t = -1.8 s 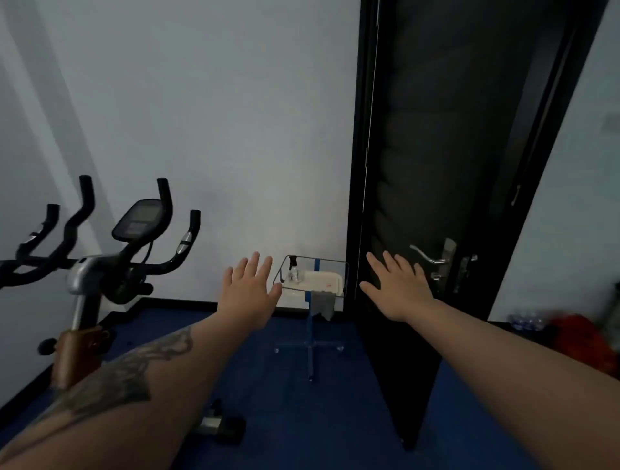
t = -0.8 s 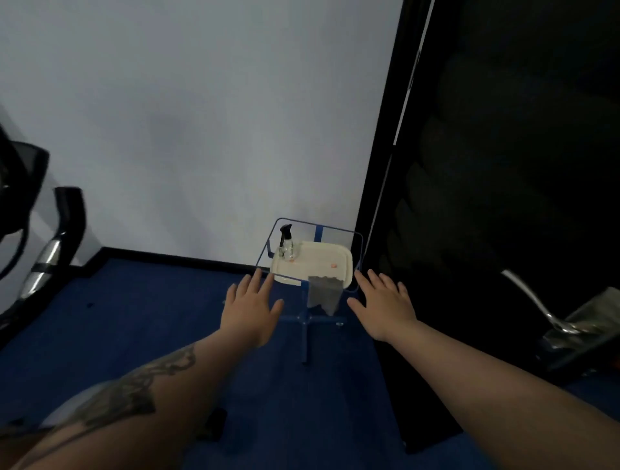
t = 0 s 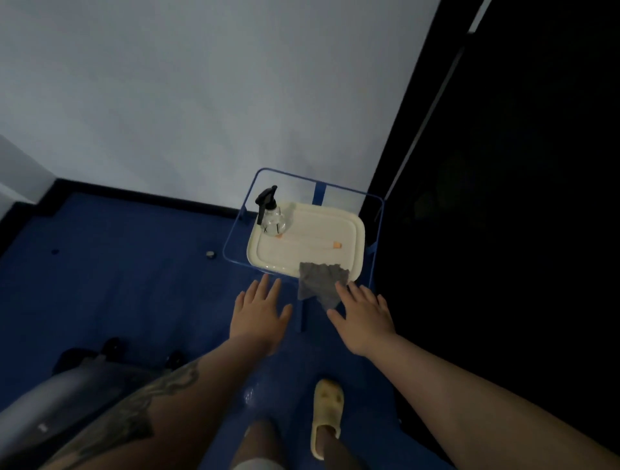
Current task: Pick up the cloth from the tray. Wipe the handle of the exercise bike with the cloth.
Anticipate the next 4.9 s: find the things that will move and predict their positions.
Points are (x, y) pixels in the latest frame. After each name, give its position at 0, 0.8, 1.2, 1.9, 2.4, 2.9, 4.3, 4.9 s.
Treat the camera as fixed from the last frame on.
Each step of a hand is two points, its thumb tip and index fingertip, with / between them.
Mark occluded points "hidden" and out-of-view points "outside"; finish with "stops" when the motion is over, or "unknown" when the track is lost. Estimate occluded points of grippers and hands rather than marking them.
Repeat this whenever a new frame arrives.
gray cloth: (321, 282) (321, 281) (318, 284) (283, 195) (132, 233) outside outside outside
left hand: (289, 300)/(277, 272) (298, 291)/(294, 269) (292, 290)/(285, 266) (200, 186)/(179, 152) outside unknown
right hand: (329, 304)/(339, 276) (320, 287)/(324, 287) (324, 277)/(327, 288) (279, 172)/(278, 175) (89, 206)/(92, 205) outside unknown

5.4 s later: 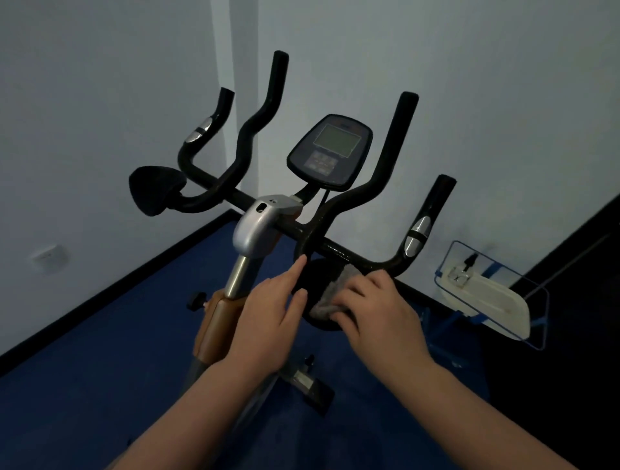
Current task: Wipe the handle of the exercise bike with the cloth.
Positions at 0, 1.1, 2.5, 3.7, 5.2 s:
gray cloth: (334, 293) (336, 278) (321, 302) (334, 242) (334, 252)
left hand: (304, 289)/(306, 252) (297, 270)/(309, 253) (295, 280)/(305, 259) (319, 254)/(317, 247) (316, 257)/(318, 249)
right hand: (330, 322)/(335, 314) (325, 266)/(325, 262) (316, 317)/(314, 309) (332, 254)/(328, 235) (337, 237)/(333, 239)

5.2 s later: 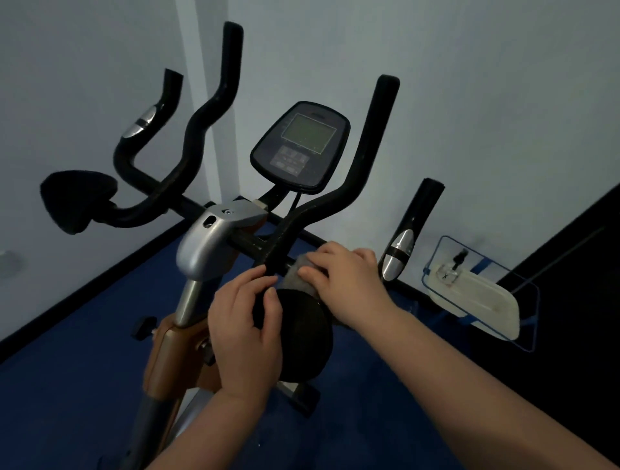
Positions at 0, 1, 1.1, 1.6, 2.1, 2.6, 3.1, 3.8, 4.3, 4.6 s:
gray cloth: (298, 275) (376, 294) (390, 283) (378, 250) (390, 220) (395, 207) (429, 175) (420, 221) (344, 291) (329, 304)
left hand: (271, 289)/(276, 277) (327, 273)/(336, 260) (349, 265)/(355, 256) (349, 259)/(354, 257) (351, 262)/(356, 263) (352, 263)/(357, 264) (352, 265)/(355, 268) (342, 256)/(352, 250) (272, 284)/(271, 266) (267, 283)/(272, 270)
right hand: (301, 258)/(298, 258) (385, 294)/(371, 284) (401, 263)/(387, 256) (390, 248)/(377, 241) (405, 221)/(390, 213) (406, 205)/(403, 199) (447, 176)/(427, 176) (422, 229)/(432, 209) (345, 303)/(330, 274) (300, 277)/(307, 275)

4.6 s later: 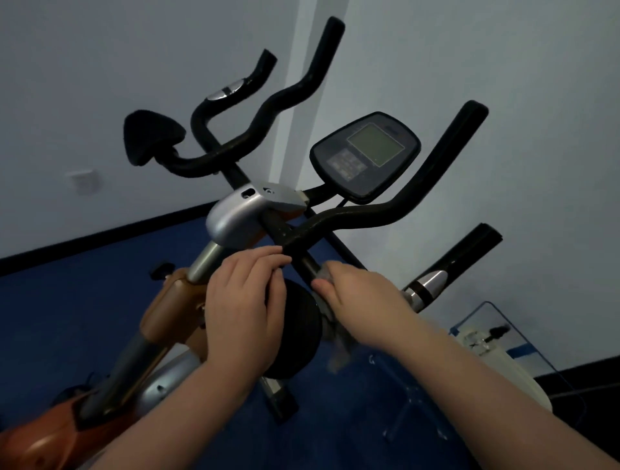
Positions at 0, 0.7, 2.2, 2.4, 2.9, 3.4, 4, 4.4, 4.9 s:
gray cloth: (330, 315) (305, 271) (284, 243) (270, 259) (294, 246) (332, 224) (293, 241) (323, 225) (354, 208)
left hand: (276, 268)/(286, 258) (274, 269)/(267, 257) (278, 276)/(261, 267) (286, 277)/(263, 267) (289, 280)/(262, 268) (275, 258)/(273, 249) (271, 260)/(280, 241) (293, 235)/(304, 220) (334, 210)/(346, 200)
right hand: (311, 276)/(320, 278) (297, 254)/(305, 257) (287, 254)/(268, 230) (265, 266)/(249, 246) (288, 244)/(280, 227) (328, 219)/(321, 200) (299, 249)/(286, 226) (328, 230)/(320, 205) (357, 209)/(352, 188)

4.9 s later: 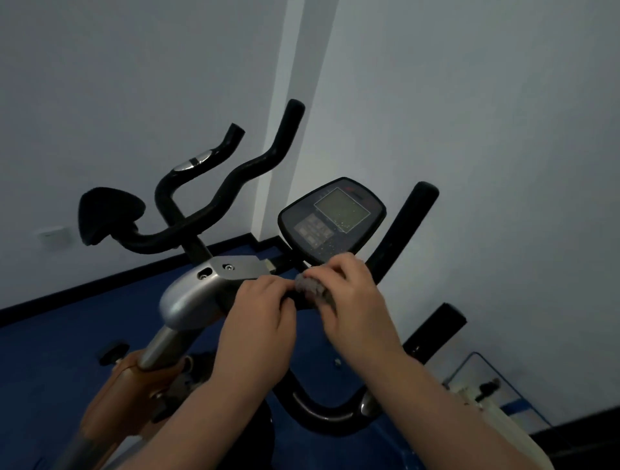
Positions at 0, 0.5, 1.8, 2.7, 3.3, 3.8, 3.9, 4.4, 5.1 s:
gray cloth: (313, 290) (370, 284) (437, 222) (384, 277) (380, 221) (372, 278) (364, 280) (355, 282) (231, 347)
left hand: (291, 294)/(305, 281) (325, 282)/(337, 272) (327, 293)/(342, 279) (329, 290)/(342, 277) (324, 289)/(338, 277) (305, 287)/(319, 275) (291, 291)/(305, 278) (226, 325)/(244, 314) (182, 346)/(213, 340)
right hand: (317, 291)/(311, 269) (371, 278)/(358, 259) (433, 199)/(433, 179) (388, 254)/(388, 269) (399, 232)/(396, 215) (366, 260)/(370, 253) (360, 268)/(364, 260) (345, 261)/(351, 247) (215, 346)/(213, 329)

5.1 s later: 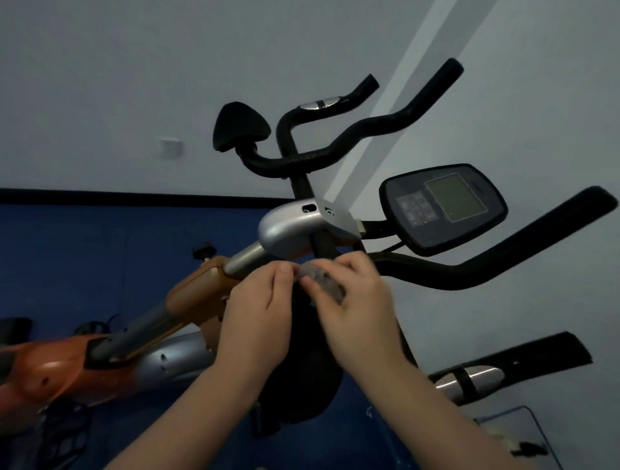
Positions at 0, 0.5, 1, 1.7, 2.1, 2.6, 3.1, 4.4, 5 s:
gray cloth: (322, 281) (368, 287) (326, 251) (332, 247) (331, 241) (356, 222) (357, 314) (320, 331) hidden
left hand: (283, 261)/(306, 268) (278, 262)/(301, 260) (285, 263)/(304, 271) (286, 267)/(306, 280) (288, 266)/(307, 277) (287, 269)/(307, 280) (287, 270)/(305, 277) (56, 305)/(66, 322) unknown
right hand: (310, 273)/(309, 259) (345, 255)/(338, 248) (320, 254)/(311, 241) (329, 247)/(324, 240) (325, 242)/(322, 229) (358, 221)/(356, 202) (344, 319)/(345, 297) (302, 311)/(302, 287) unknown

